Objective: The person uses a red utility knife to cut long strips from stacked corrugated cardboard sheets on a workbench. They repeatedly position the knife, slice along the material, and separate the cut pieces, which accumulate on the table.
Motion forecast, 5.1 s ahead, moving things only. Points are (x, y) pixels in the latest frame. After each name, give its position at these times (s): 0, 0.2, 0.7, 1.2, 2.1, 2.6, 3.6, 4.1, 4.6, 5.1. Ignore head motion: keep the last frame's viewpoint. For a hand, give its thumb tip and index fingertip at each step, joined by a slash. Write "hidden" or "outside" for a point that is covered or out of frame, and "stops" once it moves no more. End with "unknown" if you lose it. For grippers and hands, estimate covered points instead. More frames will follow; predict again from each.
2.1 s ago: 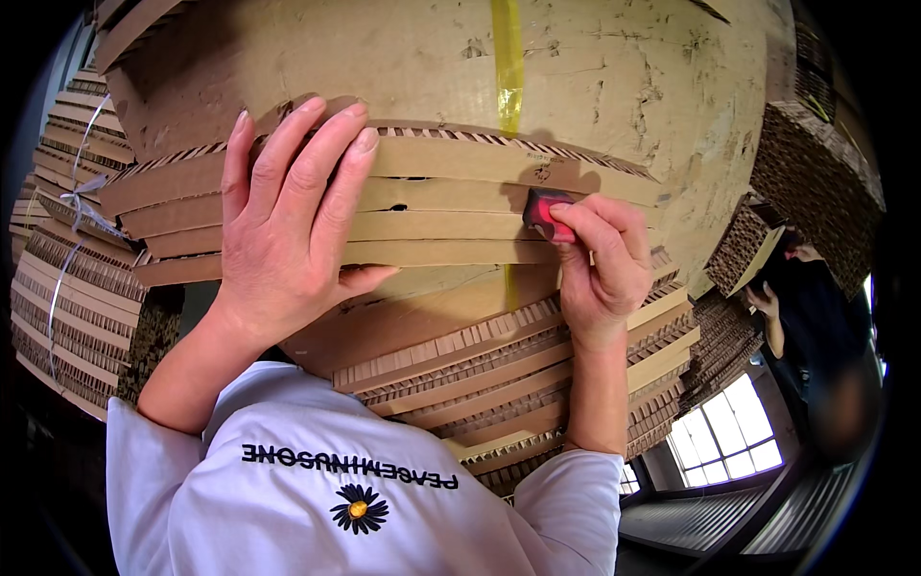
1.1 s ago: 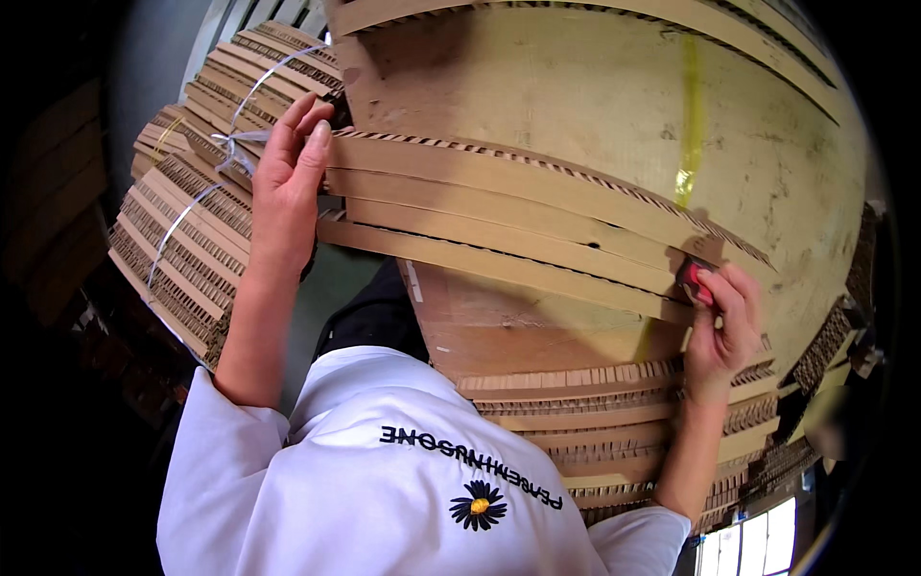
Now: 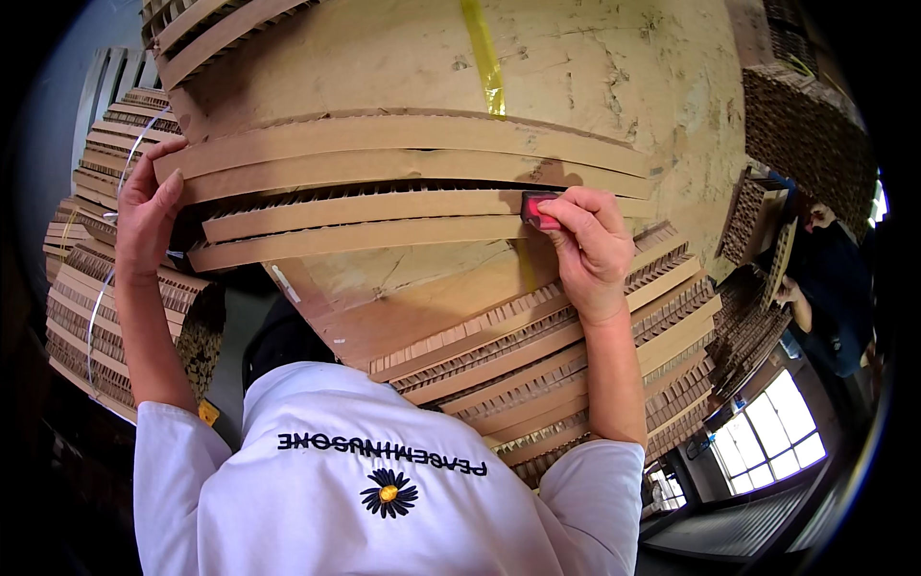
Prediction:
red and black hand tool: (541, 210) (540, 213) (538, 208) (538, 207) (538, 237) (541, 236) (693, 294) (608, 370) (610, 372) (609, 347)
honeycomb cardboard strip: (403, 132) (391, 96) hidden hidden hidden hidden hidden hidden hidden hidden
honeycomb cardboard strip: (403, 164) (391, 136) hidden hidden hidden hidden hidden hidden hidden hidden
honeycomb cardboard strip: (406, 204) (406, 204) (406, 204) (413, 202) (421, 171) (424, 177) (442, 172) (372, 41) stops
honeycomb cardboard strip: (406, 233) (406, 233) (406, 233) (406, 233) (406, 233) (406, 233) (452, 229) (556, 310) (577, 305) (531, 208)
honeycomb cardboard strip: hidden hidden hidden hidden hidden hidden hidden (577, 320) (600, 309) (537, 244)
left hand: (176, 175)/(181, 142) (156, 161)/(169, 128) (114, 62)/(91, 50) (367, 213)/(374, 183) (366, 174)/(359, 163) (360, 260)/(392, 164) (342, 203)/(372, 142) (465, 347)/(471, 287) (502, 367)/(492, 281) (429, 254)/(466, 187)
right hand: (538, 221)/(543, 204) (537, 216)/(543, 202) (539, 211)/(543, 199) (537, 210)/(541, 198) (533, 246)/(540, 231) (534, 244)/(542, 230) (701, 303)/(704, 289) (605, 369)/(608, 361) (607, 371)/(609, 368) (601, 346)/(607, 339)

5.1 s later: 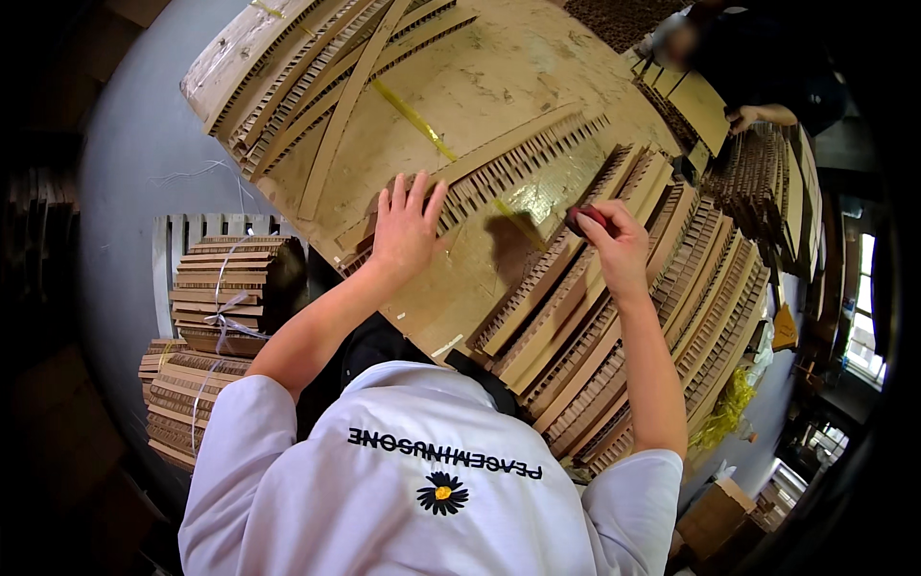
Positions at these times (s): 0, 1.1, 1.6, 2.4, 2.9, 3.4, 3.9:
red and black hand tool: (586, 219) (573, 195) (577, 205) (564, 203) (568, 205) (544, 184) (467, 142)
honeycomb cardboard strip: (468, 163) (445, 162) (445, 162) (445, 162) (445, 162) (446, 156) (394, 183)
honeycomb cardboard strip: (489, 183) (463, 188) (463, 188) (470, 193) (475, 203) (456, 169) (403, 197)
honeycomb cardboard strip: hidden (475, 217) (484, 211) (485, 225) (483, 221) (463, 181) (407, 208)
honeycomb cardboard strip: hidden (500, 226) (498, 229) (497, 246) (494, 238) (473, 195) (419, 226)
left hand: (446, 241)/(439, 180) (448, 280)/(457, 245) (444, 255)/(446, 233) (438, 238)/(443, 220) (464, 270)/(453, 214) (454, 225)/(429, 167) (403, 258)/(383, 191)
right hand: (578, 221)/(581, 215) (570, 195)/(574, 190) (574, 202)/(576, 201) (561, 200)/(564, 198) (565, 202)/(567, 200) (540, 185)/(543, 179) (464, 146)/(465, 135)

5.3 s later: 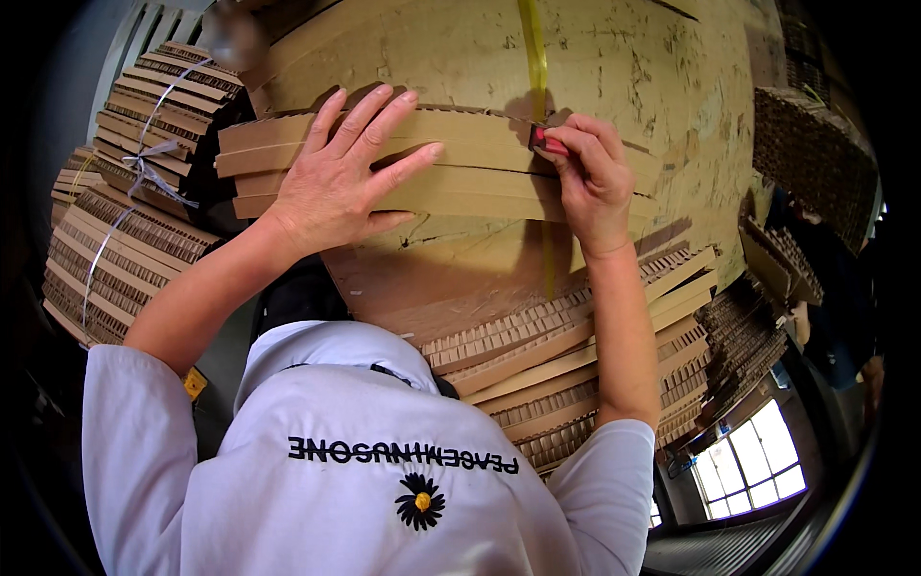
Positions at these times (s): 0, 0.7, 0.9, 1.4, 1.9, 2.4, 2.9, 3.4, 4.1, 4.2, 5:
red and black hand tool: (547, 140) (633, 150) (590, 178) (564, 170) (562, 164) (564, 166) (621, 177) (548, 200) (541, 187) (540, 187) (618, 195)
honeycomb cardboard strip: (439, 125) (439, 125) (439, 125) (439, 125) (453, 125) (415, 123) (437, 102) hidden hidden hidden hidden
honeycomb cardboard strip: (439, 151) (439, 151) (439, 151) (439, 151) (439, 151) (411, 150) (436, 131) hidden hidden hidden hidden
honeycomb cardboard strip: (439, 206) (439, 206) (439, 206) (439, 206) (439, 206) (439, 206) (439, 206) (439, 206) (439, 206) (439, 206) (459, 203)
left hand: (393, 216)/(439, 149) (394, 214)/(435, 141) (399, 213)/(434, 139) (392, 215)/(434, 138) (424, 153)/(445, 97) (251, 104)/(237, 95) (223, 93)/(230, 102) (188, 6)/outside (427, 162)/(429, 152) (433, 164)/(433, 154) (453, 214)/(457, 188)
right hand: (544, 142)/(552, 133) (611, 157)/(627, 146) (585, 182)/(594, 169) (561, 176)/(569, 165) (558, 169)/(565, 160) (566, 174)/(570, 163) (607, 188)/(621, 180) (542, 204)/(549, 193) (540, 189)/(545, 180) (538, 188)/(543, 179) (599, 203)/(615, 190)

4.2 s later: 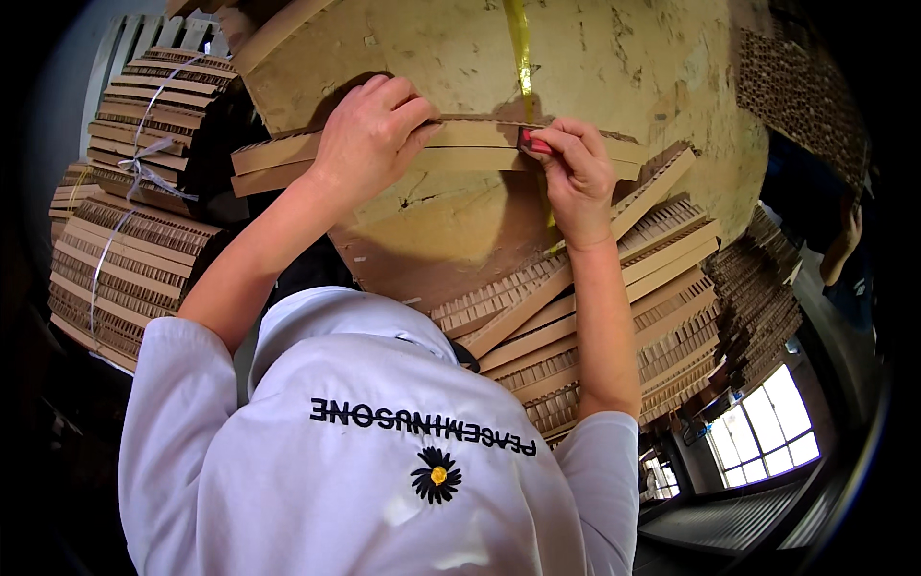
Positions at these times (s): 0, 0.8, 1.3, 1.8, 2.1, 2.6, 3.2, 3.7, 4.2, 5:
red and black hand tool: (534, 140) (611, 141) (566, 173) (557, 169) (553, 165) (549, 166) (689, 343) (654, 296) (537, 188) (529, 180)
honeycomb cardboard strip: (443, 134) (451, 137) (453, 133) (456, 134) (472, 130) (469, 134) outside hidden hidden hidden
honeycomb cardboard strip: (443, 158) (455, 159) (457, 158) (458, 158) (464, 153) (458, 155) outside hidden hidden hidden
honeycomb cardboard strip: hidden hidden hidden hidden (579, 273) (579, 273) (579, 273) (576, 192) (462, 178) (456, 168)
left hand: (426, 126)/(425, 116) (450, 173)/(451, 146) (447, 171)/(448, 146) (445, 172)/(448, 145) (437, 168)/(445, 140) (430, 165)/(442, 139) outside (489, 201)/(503, 175) (408, 176)/(416, 163) (408, 169)/(416, 158)
right hand: (532, 142)/(536, 132) (593, 151)/(607, 136) (563, 180)/(569, 166) (555, 178)/(561, 164) (550, 171)/(557, 160) (547, 170)/(553, 161) (692, 344)/(697, 335) (649, 297)/(655, 291) (533, 194)/(538, 183) (527, 187)/(533, 177)

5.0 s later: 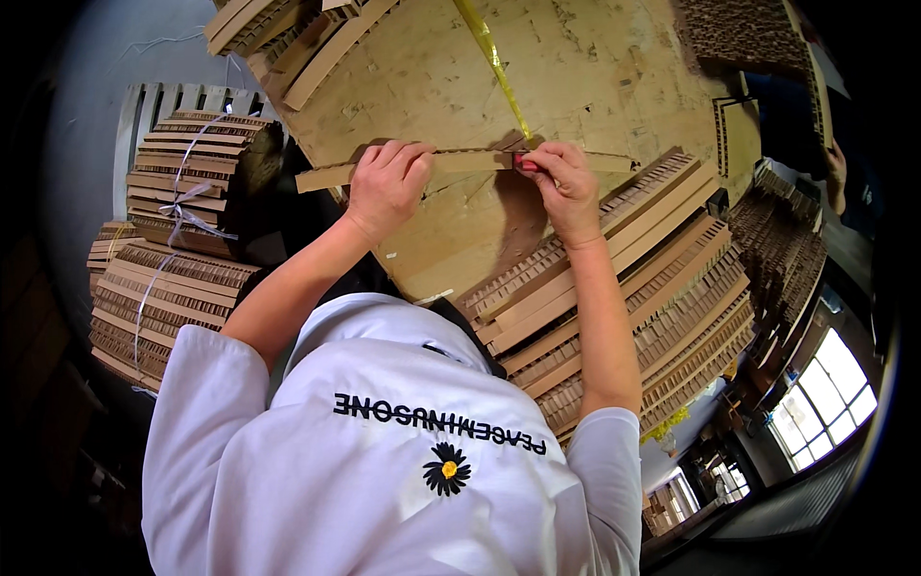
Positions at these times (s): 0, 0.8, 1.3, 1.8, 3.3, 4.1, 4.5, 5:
red and black hand tool: (525, 161) (522, 167) (522, 166) (516, 157) (710, 200) (703, 196) (702, 195) (668, 121)
honeycomb cardboard strip: (460, 161) (447, 164) (447, 164) (469, 159) (538, 113) (551, 101) (524, 66) (491, 80)
left hand: (422, 174)/(426, 161) (309, 42)/(351, 44) outside (413, 151)/(432, 114) (452, 210)/(476, 165) (424, 153)/(439, 118) (402, 117)/(410, 91) (420, 114)/(425, 85)
right hand: (526, 169)/(527, 157) (527, 172)/(525, 163) (524, 172)/(525, 163) (523, 163)/(521, 159) (715, 200)/(716, 199) (704, 200)/(707, 203) (712, 200)/(718, 202) (678, 127)/(678, 117)

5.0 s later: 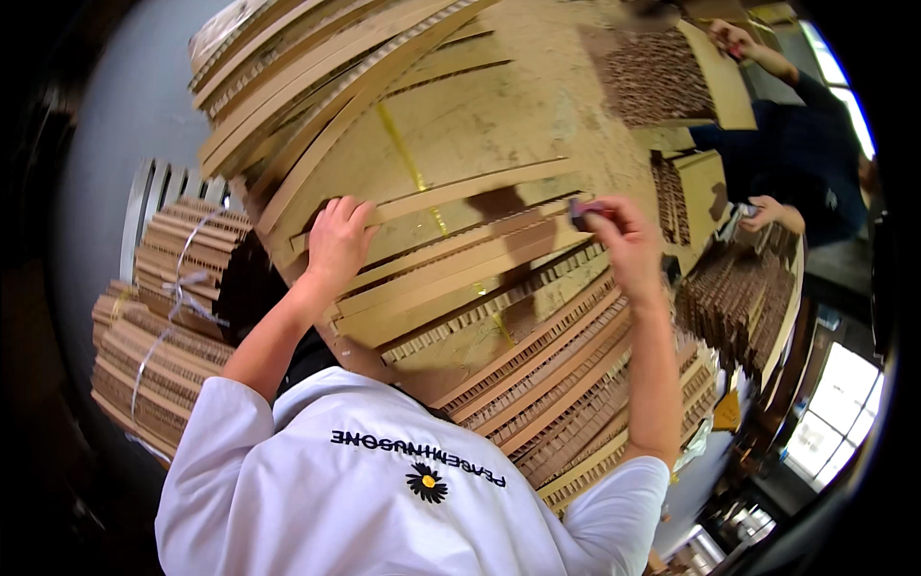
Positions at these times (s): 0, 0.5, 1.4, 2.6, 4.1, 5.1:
red and black hand tool: (583, 213) (473, 203) (467, 200) (523, 236) (476, 176) (589, 167)
honeycomb cardboard strip: (432, 196) (405, 206) (402, 201) (353, 121) stops
honeycomb cardboard strip: (453, 245) (453, 245) (453, 245) (456, 264) (424, 210) (381, 138)
left hand: (371, 232)/(372, 207) (372, 242)/(374, 211) (370, 243)/(372, 211) (415, 269)/(416, 253) (404, 232)/(393, 205) (433, 267)/(426, 230)
right hand: (593, 217)/(593, 207) (482, 207)/(476, 195) (479, 202)/(473, 192) (524, 241)/(529, 230) (480, 178)/(481, 170) (585, 176)/(591, 166)

